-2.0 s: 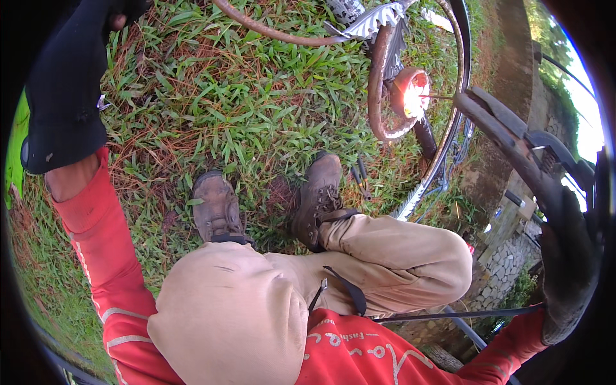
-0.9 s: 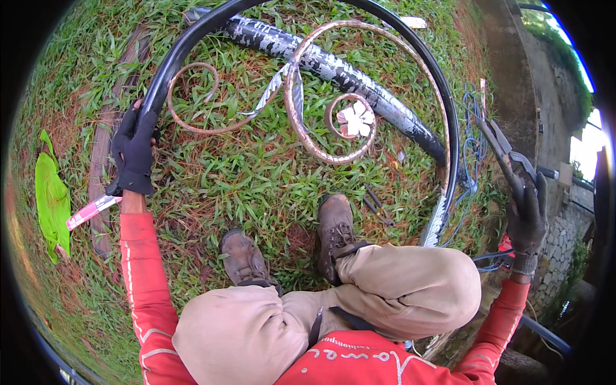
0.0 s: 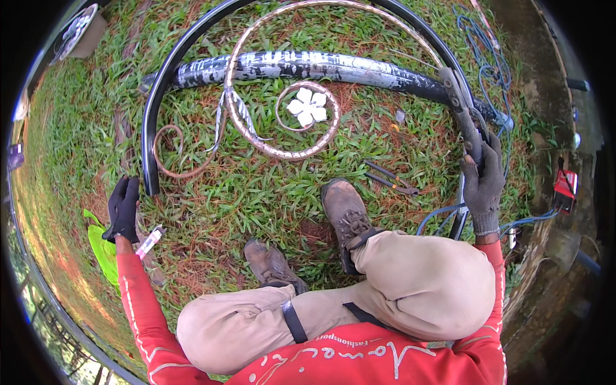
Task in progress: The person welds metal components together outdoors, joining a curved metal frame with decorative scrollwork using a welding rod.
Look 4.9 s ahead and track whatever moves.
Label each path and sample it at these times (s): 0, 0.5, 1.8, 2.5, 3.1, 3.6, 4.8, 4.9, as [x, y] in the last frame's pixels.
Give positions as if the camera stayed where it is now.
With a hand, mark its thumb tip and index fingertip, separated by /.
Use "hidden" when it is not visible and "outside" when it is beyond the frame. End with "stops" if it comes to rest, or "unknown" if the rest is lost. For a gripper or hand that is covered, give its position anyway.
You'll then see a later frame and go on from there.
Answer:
welding electrode holder with rod: [464, 117] [462, 122] [426, 141] [419, 141] [423, 139] [419, 140] [420, 139] [426, 138]
left hand: [133, 179]/[128, 177] [197, 153]/[198, 152] [405, 185]/[399, 176] [401, 184]/[393, 176] [402, 180]/[397, 176] [402, 184]/[395, 177] [404, 182]/[396, 173] [408, 186]/[400, 175]
right hand: [470, 155]/[482, 139] [455, 168]/[462, 152] [405, 193]/[410, 169] [400, 195]/[404, 170] [398, 191]/[407, 168] [401, 194]/[407, 170] [399, 190]/[406, 167] [403, 190]/[412, 168]

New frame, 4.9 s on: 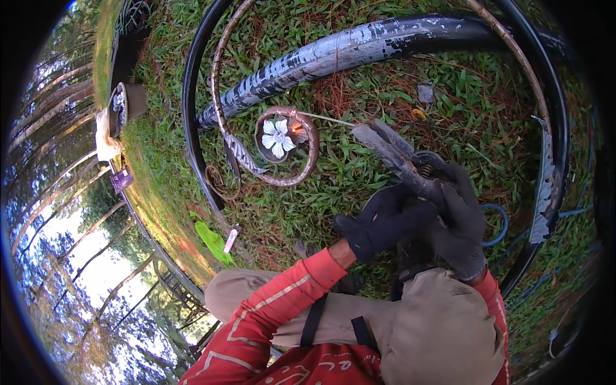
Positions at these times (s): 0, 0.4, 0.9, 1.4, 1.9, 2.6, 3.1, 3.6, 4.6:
welding electrode holder with rod: [404, 162] [429, 155] [442, 154] [469, 160] [494, 157] [487, 161] stops
pliers with black and orange handles: hidden [405, 184] [405, 184] [405, 184] [405, 184] [418, 183] [356, 146] [350, 137] [354, 128]
left hand: [429, 209]/[432, 185] [438, 222]/[444, 184] [449, 218]/[455, 195] [458, 214]/[446, 209] [408, 190]/[400, 181] [376, 221]/[368, 215] [368, 203]/[360, 194] [368, 205]/[360, 197] [364, 206]/[356, 200]
right hand: [427, 211]/[439, 181] [444, 208]/[460, 181] [452, 200]/[455, 177] [466, 198]/[468, 178] [490, 192]/[496, 189] [439, 191]/[431, 162] [372, 154]/[363, 132] [358, 148]/[349, 125] [358, 141]/[343, 116]

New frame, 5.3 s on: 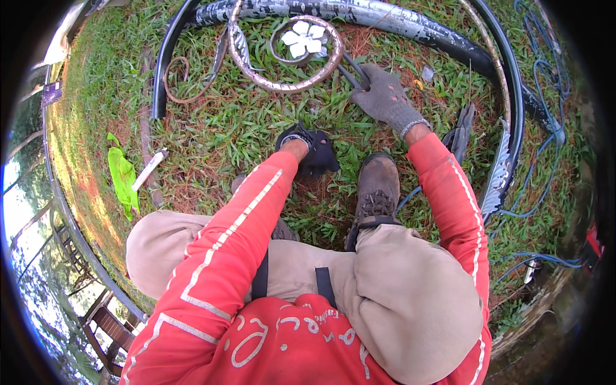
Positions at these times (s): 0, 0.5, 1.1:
welding electrode holder with rod: [461, 135] [461, 135] [452, 146]
pliers with black and orange handles: [355, 77] [362, 87] [359, 93]
left hand: [327, 157]/[313, 154] [331, 166]/[320, 160] [325, 170]/[318, 164]
right hand: [355, 93]/[362, 76] [367, 109]/[375, 83] [436, 202]/[453, 189]

